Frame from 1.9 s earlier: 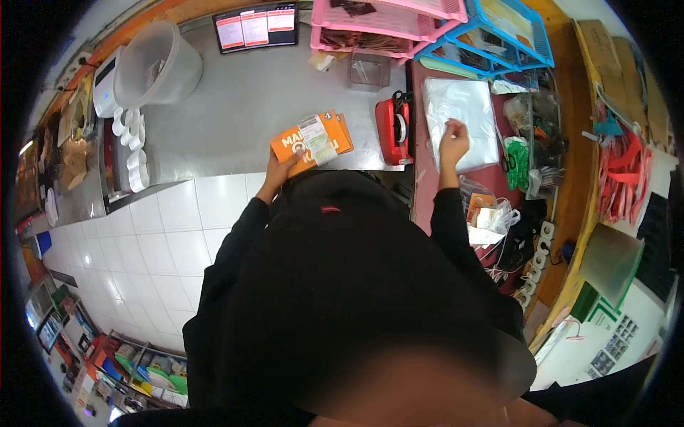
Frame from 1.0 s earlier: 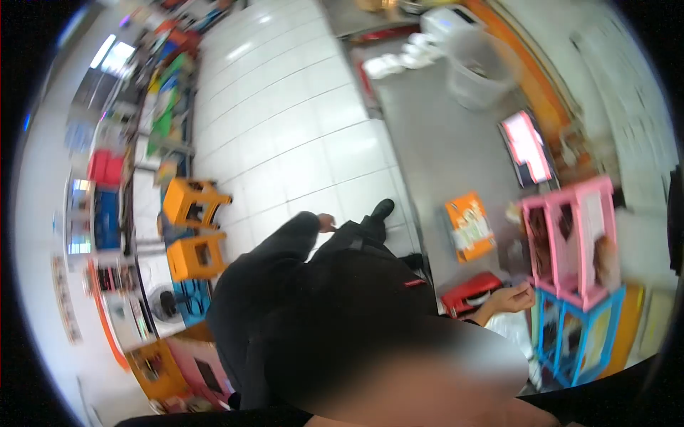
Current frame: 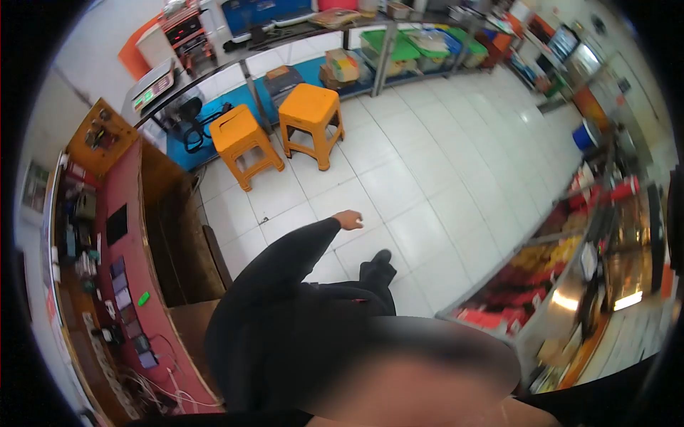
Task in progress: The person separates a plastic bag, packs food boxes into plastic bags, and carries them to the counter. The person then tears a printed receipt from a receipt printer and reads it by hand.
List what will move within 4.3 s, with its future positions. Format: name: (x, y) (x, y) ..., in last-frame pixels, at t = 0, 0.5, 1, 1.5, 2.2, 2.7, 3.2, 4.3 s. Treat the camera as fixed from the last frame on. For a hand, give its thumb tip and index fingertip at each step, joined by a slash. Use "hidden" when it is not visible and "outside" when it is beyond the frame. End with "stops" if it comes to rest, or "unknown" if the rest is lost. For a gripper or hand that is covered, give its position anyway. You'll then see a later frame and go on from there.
pack of folded plastic bags: (427, 41) (427, 41) (427, 41) (427, 41) hidden hidden hidden (456, 39)
left hand: (362, 228)/(360, 220) (330, 213)/(320, 218) (398, 132)/(391, 134) (425, 81)/(419, 85) (439, 61)/(438, 66) (456, 62)/(456, 66) (472, 64)/(472, 68) (460, 40)/(453, 34)
right hand: (413, 351)/(413, 353) (462, 157)/(461, 156) (465, 142)/(467, 143) (478, 104)/(479, 107) (450, 56)/(450, 57) (434, 49)/(434, 51) (434, 50)/(434, 52) (455, 38)/(455, 36)

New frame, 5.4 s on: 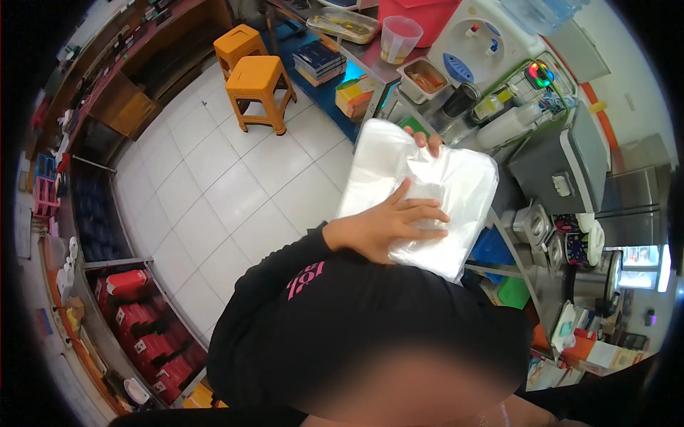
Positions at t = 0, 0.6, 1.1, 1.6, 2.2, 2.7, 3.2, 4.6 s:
pack of folded plastic bags: (419, 199) (401, 215) (384, 204) (332, 261) (334, 258) (339, 257) (345, 251) (337, 246)
left hand: (406, 260)/(446, 236) (377, 174)/(380, 161) (342, 167)/(349, 172) (315, 169)/(314, 168) (333, 252)/(341, 246) (338, 251)/(342, 247) (350, 227)/(348, 226) (341, 217)/(326, 224)
right hand: (454, 158)/(436, 158) (354, 158)/(364, 136) (363, 181)/(372, 175) (355, 264)/(339, 261) (350, 229)/(347, 223) (345, 240)/(342, 231) (358, 235)/(354, 228) (345, 226)/(352, 226)

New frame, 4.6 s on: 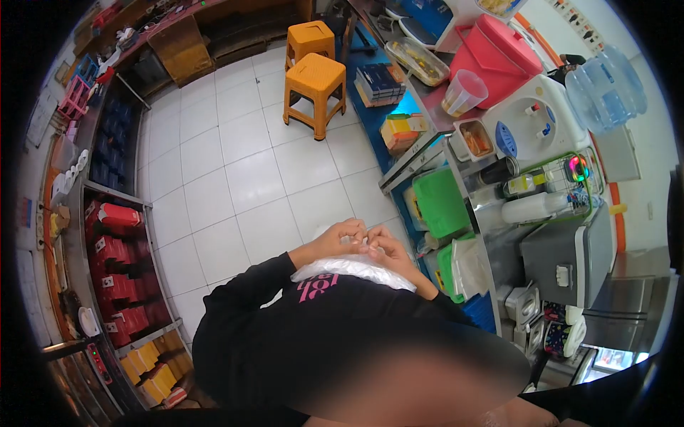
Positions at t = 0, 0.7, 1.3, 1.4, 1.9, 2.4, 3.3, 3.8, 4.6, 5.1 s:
pack of folded plastic bags: (355, 270) (352, 264) (368, 263) (373, 261) (373, 241) (300, 183) (200, 99) (141, 76) (96, 65) (96, 65)
clear plastic carrier bag: hidden hidden (372, 241) (377, 232) (297, 169) (178, 235) (164, 214) (120, 138) (83, 84) (67, 97)
left hand: (369, 246)/(351, 246) (366, 253)/(362, 252) (376, 238)/(375, 244) (370, 209)/(372, 219) (217, 147)/(231, 140) (151, 246)/(152, 241) (158, 212)/(164, 224) (118, 133)/(117, 137) (81, 85)/(81, 85) (68, 94)/(68, 100)
right hand: (369, 255)/(374, 257) (373, 254)/(392, 262) (384, 273)/(393, 259) (388, 274)/(399, 261) (367, 247)/(370, 240) (316, 182)/(321, 177) (201, 102)/(208, 97) (135, 67)/(137, 65) (88, 77)/(82, 88) (69, 89)/(68, 94)

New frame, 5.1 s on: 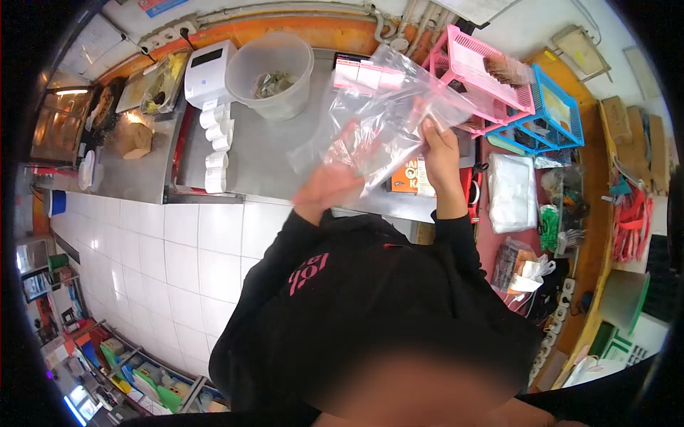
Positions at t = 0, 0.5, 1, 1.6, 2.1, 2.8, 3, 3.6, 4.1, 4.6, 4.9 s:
orange food box with taped receipt: (411, 174) (411, 174) (411, 174) (411, 174) (411, 174) (404, 165) (384, 159) (328, 155) stops
orange and blue food box: (424, 178) (424, 178) (424, 178) (424, 178) (424, 178) (424, 178) (424, 178) (424, 178) (458, 158) (391, 192) (389, 191)
clear plastic carrier bag: (379, 117) (371, 144) (355, 146) (398, 165) (384, 125) (311, 190) (305, 197) (301, 213) (386, 185) stops
left hand: (344, 152)/(360, 126) (376, 149)/(371, 143) (301, 137)/(303, 133) (276, 155)/(291, 129) (347, 146)/(345, 123) (296, 231)/(279, 202) (288, 238)/(271, 210) (283, 257)/(265, 224) (344, 215)/(347, 179) (371, 216)/(364, 179) (366, 216)/(365, 173)
right hand: (423, 121)/(413, 109) (381, 157)/(398, 146) (403, 153)/(410, 129) (527, 130)/(506, 104) (424, 135)/(434, 104) (413, 177)/(398, 132) (399, 170)/(373, 124) (356, 177)/(339, 136) (449, 168)/(464, 127) (392, 208)/(382, 168) (382, 207)/(367, 178)

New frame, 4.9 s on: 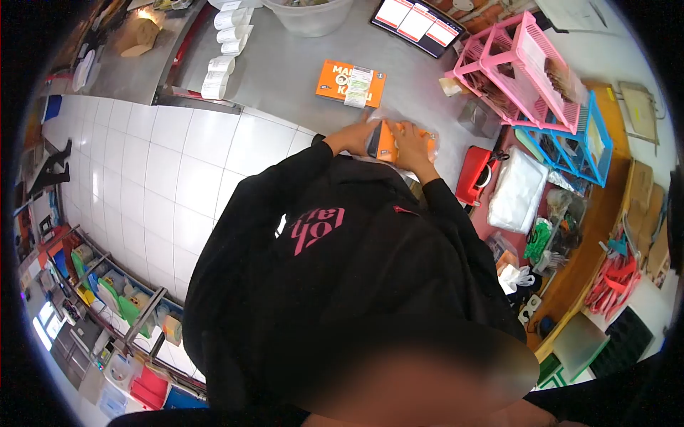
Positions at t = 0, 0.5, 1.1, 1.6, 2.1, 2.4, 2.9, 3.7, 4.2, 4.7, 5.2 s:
orange food box with taped receipt: (351, 84) (351, 84) (348, 83) (395, 120) (402, 134) (430, 141) (424, 141) stops
orange and blue food box: (401, 143) (393, 135) (368, 131) (368, 131) (394, 152) (422, 172) (433, 156) (433, 156) (433, 156) (433, 156) hidden
clear plastic carrier bag: (404, 137) (400, 132) (379, 148) (421, 137) (416, 140) (490, 172) (456, 164) (461, 162) (463, 165) (461, 161) (473, 166)
small crumpled plastic bag: hidden hidden hidden hidden hidden hidden (562, 270) (551, 267) (555, 268) (572, 281) (558, 181)
left hand: (369, 161)/(382, 117) (368, 154)/(376, 112) (365, 167)/(382, 130) (360, 153)/(377, 104) (364, 118)/(365, 125) (483, 140)/(477, 84) (447, 120)/(442, 101) (472, 129)/(458, 108) (475, 134)/(460, 112) (469, 124)/(455, 103) (461, 119)/(453, 99)
right hand: (389, 158)/(383, 123) (410, 154)/(412, 120) (351, 100)/(335, 60) (383, 154)/(391, 100) (461, 160)/(477, 157) (506, 200)/(517, 195) (567, 243)/(569, 242) (551, 270)/(551, 272) (557, 278)/(559, 276) (569, 275)/(570, 271) (515, 176)/(519, 167)

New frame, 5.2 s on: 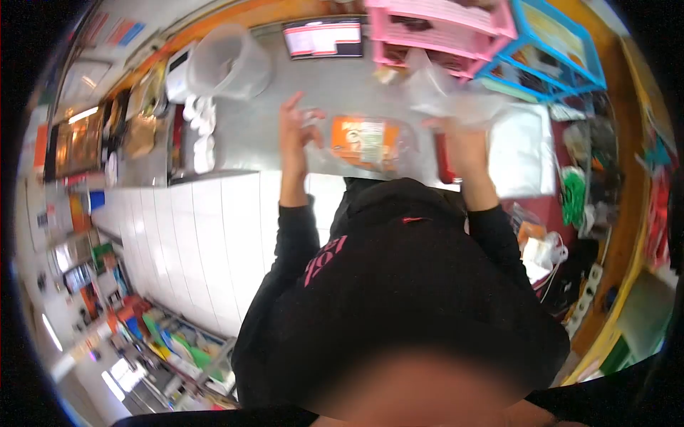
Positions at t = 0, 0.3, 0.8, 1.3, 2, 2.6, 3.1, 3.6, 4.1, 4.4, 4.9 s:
orange food box with taped receipt: (363, 140) (363, 140) (363, 140) (363, 140) (364, 138) (376, 137) (420, 101) (406, 88) (383, 124) stops
clear plastic carrier bag: (361, 143) (353, 130) (332, 148) (357, 159) (361, 148) (362, 139) (385, 134) (400, 92) (373, 130) (377, 119) (370, 114)
small crumpled plastic bag: (449, 94) (338, 163) (382, 163) (393, 163) (389, 149) (397, 164) (300, 298) (413, 114) hidden hidden hidden
left hand: (296, 112)/(303, 96) (291, 123)/(298, 101) (275, 159)/(286, 126) (315, 181)/(307, 132) (379, 157)/(379, 139) (319, 130)/(304, 111) (342, 82)/(385, 87) (324, 118)/(325, 106) (375, 136)/(368, 134) (375, 128)/(365, 130) (374, 121)/(376, 119)
right hand: (434, 126)/(438, 113) (321, 153)/(314, 143) (422, 184)/(414, 164) (407, 171)/(403, 120) (372, 170)/(361, 134) (376, 162)/(369, 133) (428, 84)/(436, 70) (405, 93)/(406, 77) (372, 120)/(372, 120) (416, 79)/(422, 78) (418, 87)/(415, 86)

